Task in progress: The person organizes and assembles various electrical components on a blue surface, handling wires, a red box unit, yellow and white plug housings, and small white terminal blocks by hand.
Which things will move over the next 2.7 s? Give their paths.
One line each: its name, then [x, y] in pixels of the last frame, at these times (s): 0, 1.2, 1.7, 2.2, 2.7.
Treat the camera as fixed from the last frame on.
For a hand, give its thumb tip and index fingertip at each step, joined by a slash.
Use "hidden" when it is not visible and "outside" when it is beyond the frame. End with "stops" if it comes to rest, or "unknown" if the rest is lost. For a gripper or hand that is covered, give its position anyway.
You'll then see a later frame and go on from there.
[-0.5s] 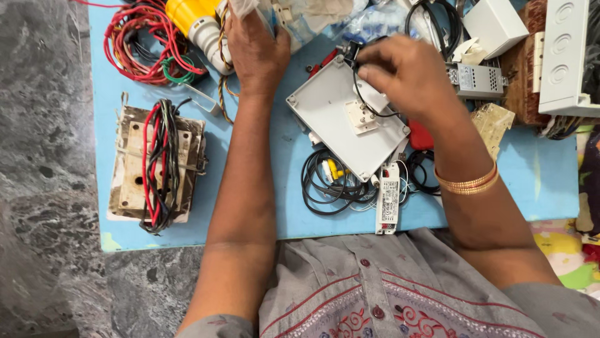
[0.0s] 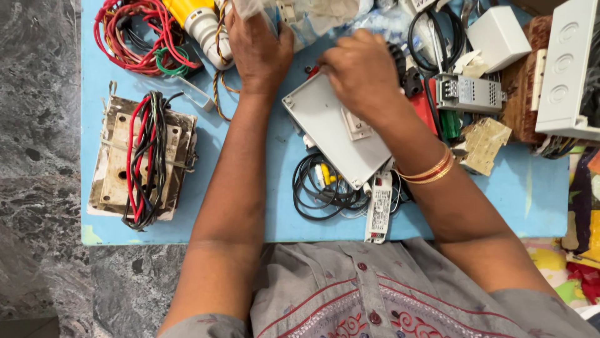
small red test clip: hidden [323, 56] [311, 48] [312, 45] [311, 43]
right hand: [324, 69]/[322, 63] [338, 42]/[335, 34] [317, 48]/[325, 44] [322, 50]/[318, 43] [316, 46]/[312, 48]

